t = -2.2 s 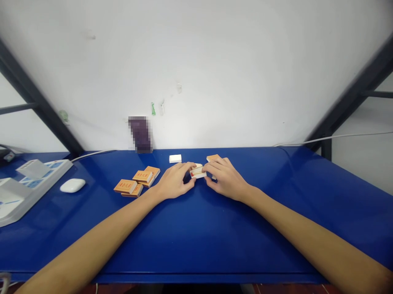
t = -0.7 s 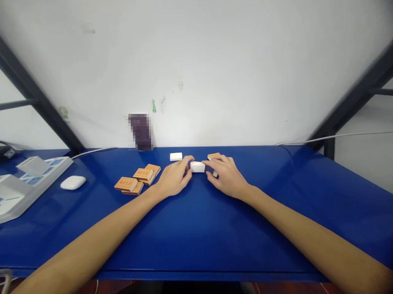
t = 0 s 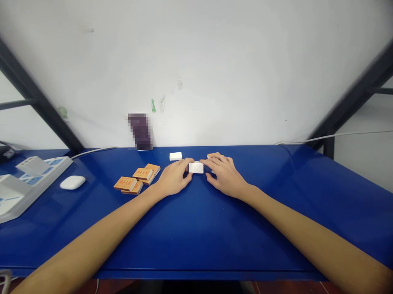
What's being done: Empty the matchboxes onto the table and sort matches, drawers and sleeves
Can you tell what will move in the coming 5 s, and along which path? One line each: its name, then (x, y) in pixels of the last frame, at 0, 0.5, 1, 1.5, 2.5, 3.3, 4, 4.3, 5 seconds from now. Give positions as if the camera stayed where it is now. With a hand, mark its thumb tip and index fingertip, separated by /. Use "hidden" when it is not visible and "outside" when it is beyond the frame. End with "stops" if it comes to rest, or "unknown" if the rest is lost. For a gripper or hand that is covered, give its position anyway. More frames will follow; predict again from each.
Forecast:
white matchbox drawer: (196, 167) (196, 167) (196, 167) (197, 166) (196, 164) (196, 163) (190, 154) (180, 152) (181, 152)
left hand: (190, 173)/(195, 164) (190, 173)/(195, 163) (190, 173)/(195, 163) (191, 172)/(194, 162) (191, 170)/(194, 161) (191, 169)/(194, 159) (188, 161)/(188, 156) (176, 153)/(179, 156) (177, 154)/(175, 150)
right hand: (208, 173)/(199, 163) (209, 172)/(199, 161) (206, 173)/(198, 161) (206, 173)/(199, 158) (214, 170)/(206, 158) (216, 167)/(210, 156) (215, 167)/(210, 159) stops

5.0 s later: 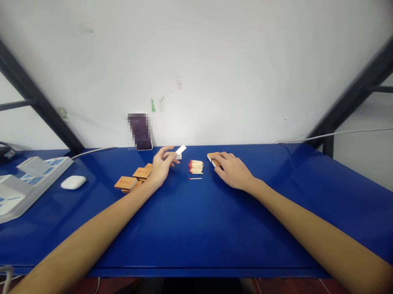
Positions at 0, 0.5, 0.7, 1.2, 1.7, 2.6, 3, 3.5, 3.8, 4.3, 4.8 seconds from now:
white matchbox drawer: (181, 151) (180, 164) (174, 161) (174, 162) (177, 162) (175, 161) stops
orange matchbox sleeve: (149, 167) (149, 167) (149, 167) (149, 167) (149, 167) (149, 167) (149, 167) (153, 169) (180, 162) (197, 178) (201, 178)
left hand: (177, 153)/(175, 149) (178, 154)/(175, 164) (175, 156)/(174, 157) (174, 159)/(179, 158) (172, 166)/(182, 157) (180, 160)/(185, 160) (148, 140)/(144, 147) (156, 172)/(153, 165) (181, 165)/(182, 153) (196, 186)/(204, 167) (195, 186)/(208, 172)
right hand: (217, 165)/(210, 159) (213, 163)/(209, 158) (208, 170)/(203, 167) (202, 185)/(197, 183) (201, 184)/(193, 179) (203, 181)/(193, 177) (202, 180)/(193, 179) (202, 181)/(193, 180) (204, 175)/(198, 178) (200, 184)/(196, 165) (198, 186)/(193, 164)

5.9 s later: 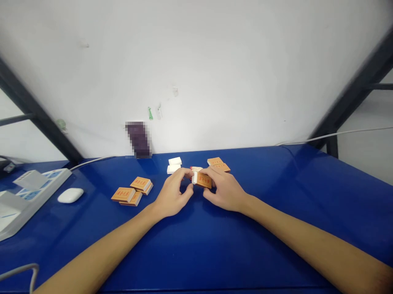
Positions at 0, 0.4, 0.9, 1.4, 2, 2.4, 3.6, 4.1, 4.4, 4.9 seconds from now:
orange matchbox sleeve: (204, 180) (202, 180) (204, 177) (202, 174) (204, 177) (205, 178) (213, 177) (215, 179) stops
left hand: (190, 184)/(194, 177) (191, 184)/(198, 171) (194, 185)/(197, 172) (194, 179)/(192, 171) (197, 185)/(195, 170) (198, 185)/(196, 174) (193, 187)/(192, 179) (196, 186)/(194, 183) (196, 183)/(194, 181) (194, 181)/(194, 179)
right hand: (207, 188)/(199, 176) (209, 181)/(197, 175) (208, 177)/(200, 172) (208, 178)/(194, 170) (202, 185)/(193, 169) (201, 185)/(191, 173) (212, 183)/(205, 178) (205, 188)/(204, 180) (207, 183)/(206, 181) (206, 182)/(204, 180)

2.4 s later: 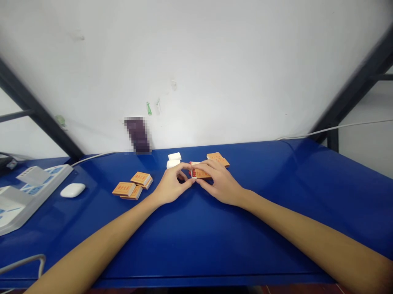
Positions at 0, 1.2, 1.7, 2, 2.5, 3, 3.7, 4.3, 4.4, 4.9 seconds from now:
orange matchbox sleeve: (203, 172) (211, 172) stops
left hand: (197, 179)/(195, 169) (192, 181)/(191, 174) (195, 181)/(193, 177) (195, 178)/(193, 176) (193, 176)/(193, 174) (191, 177)/(191, 173) (191, 177)/(191, 174) (191, 176)/(192, 173) (192, 175)/(192, 172) (190, 172)/(192, 170)
right hand: (199, 179)/(190, 167) (210, 177)/(204, 173) (204, 182)/(203, 174) (206, 178)/(204, 176) (205, 176)/(203, 174) (205, 175)/(202, 172) (206, 174)/(201, 171) (205, 174)/(201, 170) (206, 174)/(201, 168) (206, 176)/(196, 166)

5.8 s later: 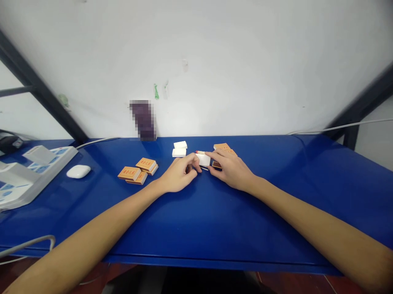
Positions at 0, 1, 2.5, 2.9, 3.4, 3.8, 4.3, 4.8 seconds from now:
orange matchbox sleeve: (219, 164) (219, 164) (219, 164) (219, 164) (219, 164) (219, 164) (220, 168) (226, 157)
white matchbox drawer: (203, 160) (204, 157) (205, 156) (206, 155) (209, 151) (206, 155) (200, 167) (180, 151)
left hand: (194, 173)/(198, 169) (193, 174)/(198, 171) (195, 174)/(199, 173) (195, 176)/(199, 178) (194, 175)/(198, 177) (195, 173)/(199, 176) (194, 167)/(200, 160) (181, 154)/(184, 149)
right hand: (211, 166)/(203, 154) (211, 164)/(205, 152) (212, 162)/(206, 154) (213, 160)/(207, 154) (217, 157)/(212, 148) (214, 161)/(208, 153) (209, 171)/(205, 165) (220, 160)/(213, 159)

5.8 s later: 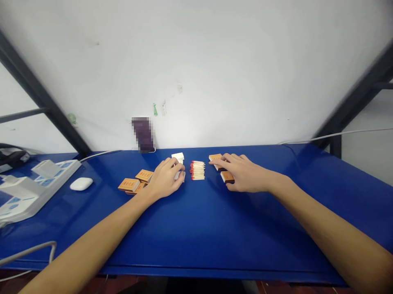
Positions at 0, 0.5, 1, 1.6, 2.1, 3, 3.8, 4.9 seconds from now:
white matchbox drawer: (179, 175) (180, 175) (176, 171) (172, 172) stops
orange matchbox: (144, 175) (144, 175) (144, 175) hidden hidden (187, 200) (196, 177) (206, 176)
left hand: (182, 172)/(183, 172) (182, 174)/(185, 177) (180, 167)/(182, 168) (163, 159)/(158, 158) (190, 179)/(194, 182) (192, 172)/(196, 176) (190, 179)/(197, 167) (199, 184)/(200, 171)
right hand: (230, 181)/(210, 164) (233, 180)/(217, 160) (232, 164)/(220, 167) (225, 172)/(224, 179) (199, 199)/(201, 195) (191, 210)/(185, 193) (205, 180)/(191, 178) (203, 182)/(199, 172)

